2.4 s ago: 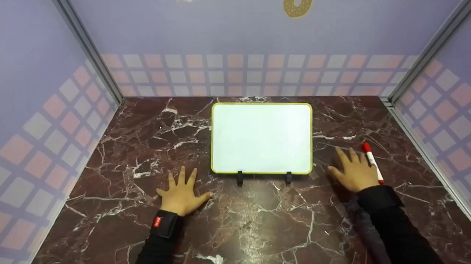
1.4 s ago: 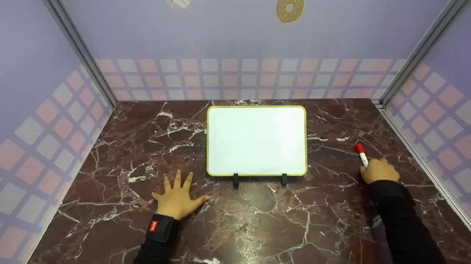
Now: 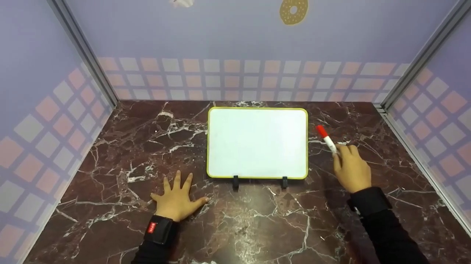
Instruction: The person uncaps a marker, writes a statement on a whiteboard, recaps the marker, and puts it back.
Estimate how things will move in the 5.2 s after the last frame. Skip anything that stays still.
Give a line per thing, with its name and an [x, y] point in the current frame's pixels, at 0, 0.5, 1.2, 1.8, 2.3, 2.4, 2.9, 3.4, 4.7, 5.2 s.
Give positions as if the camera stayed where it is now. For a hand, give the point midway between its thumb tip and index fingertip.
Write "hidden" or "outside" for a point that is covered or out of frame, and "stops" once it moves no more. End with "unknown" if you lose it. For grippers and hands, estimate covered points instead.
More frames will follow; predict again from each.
white marker with red end: [332, 146] [293, 154] [269, 172] [266, 175] [264, 178] [263, 179] [262, 179] [263, 178] hidden [291, 155]
red marker cap: [322, 131] [277, 144] [250, 170] [247, 173] [249, 177] [249, 178] [249, 178] [246, 177] hidden [186, 171]
left hand: [197, 182] [197, 182] [197, 182] [221, 168] [249, 174] [247, 176] stops
right hand: [332, 147] [294, 155] [270, 171] [268, 173] [265, 176] stops

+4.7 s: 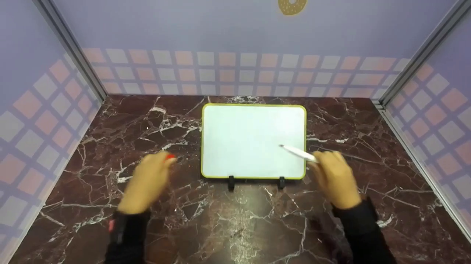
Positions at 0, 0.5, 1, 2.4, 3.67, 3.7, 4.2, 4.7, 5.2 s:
white marker with red end: hidden [290, 158] [284, 162] [268, 176] [280, 174] [282, 175] [287, 182] [292, 177] [297, 174]
red marker cap: hidden [178, 172] [174, 178] [170, 181] stops

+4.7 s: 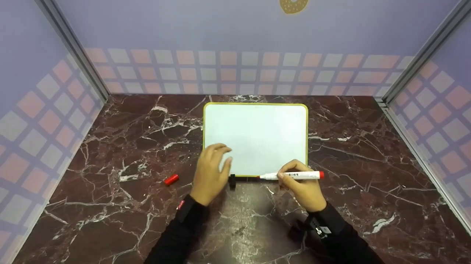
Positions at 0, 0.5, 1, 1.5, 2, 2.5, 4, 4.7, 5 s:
white marker with red end: [293, 175] [298, 172] [304, 168] [282, 151] [251, 130] [240, 125] [237, 138] stops
left hand: [229, 151] [203, 146] [204, 149] stops
right hand: [277, 172] [283, 169] [287, 165] [266, 147] [237, 127] [226, 122] [224, 135] stops

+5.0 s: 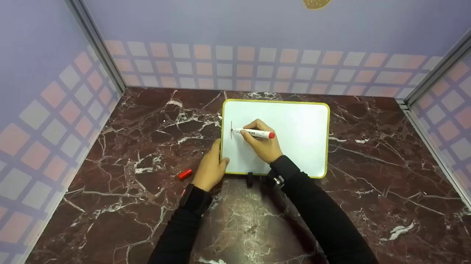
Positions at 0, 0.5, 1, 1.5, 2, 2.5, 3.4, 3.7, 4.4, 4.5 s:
white marker with red end: [254, 133] [256, 133] [262, 132] [265, 128] [262, 125] [262, 124] [262, 130] [262, 133] [262, 138] [262, 139]
right hand: [241, 129] [243, 129] [248, 128] [251, 123] [249, 119] [250, 120] [250, 127] [250, 130] [249, 136] [249, 136]

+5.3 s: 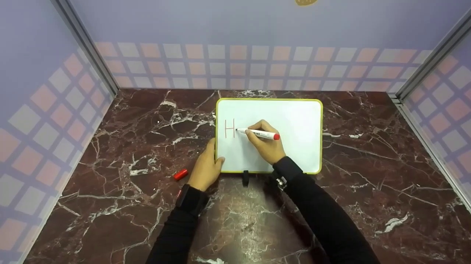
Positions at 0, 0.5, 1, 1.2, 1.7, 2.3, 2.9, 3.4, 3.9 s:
white marker with red end: [258, 133] [262, 133] [264, 131] [263, 131] [260, 132] [259, 134] [261, 135] [265, 135] [270, 128]
right hand: [245, 128] [249, 128] [251, 126] [251, 126] [247, 127] [245, 129] [248, 131] [251, 131] [257, 123]

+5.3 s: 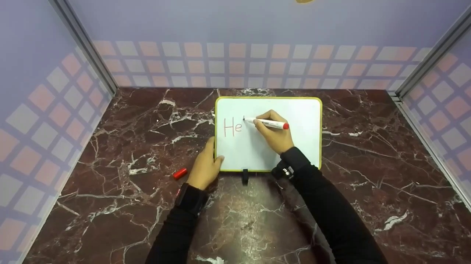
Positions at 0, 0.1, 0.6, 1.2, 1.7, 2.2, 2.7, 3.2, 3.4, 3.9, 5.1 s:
white marker with red end: [266, 122] [266, 123] [267, 128] [267, 133] [268, 134] [274, 125] [271, 120] [270, 121] [270, 124] [270, 130] [276, 131]
right hand: [254, 119] [254, 120] [253, 125] [253, 130] [255, 131] [260, 121] [257, 115] [257, 118] [257, 121] [257, 127] [263, 127]

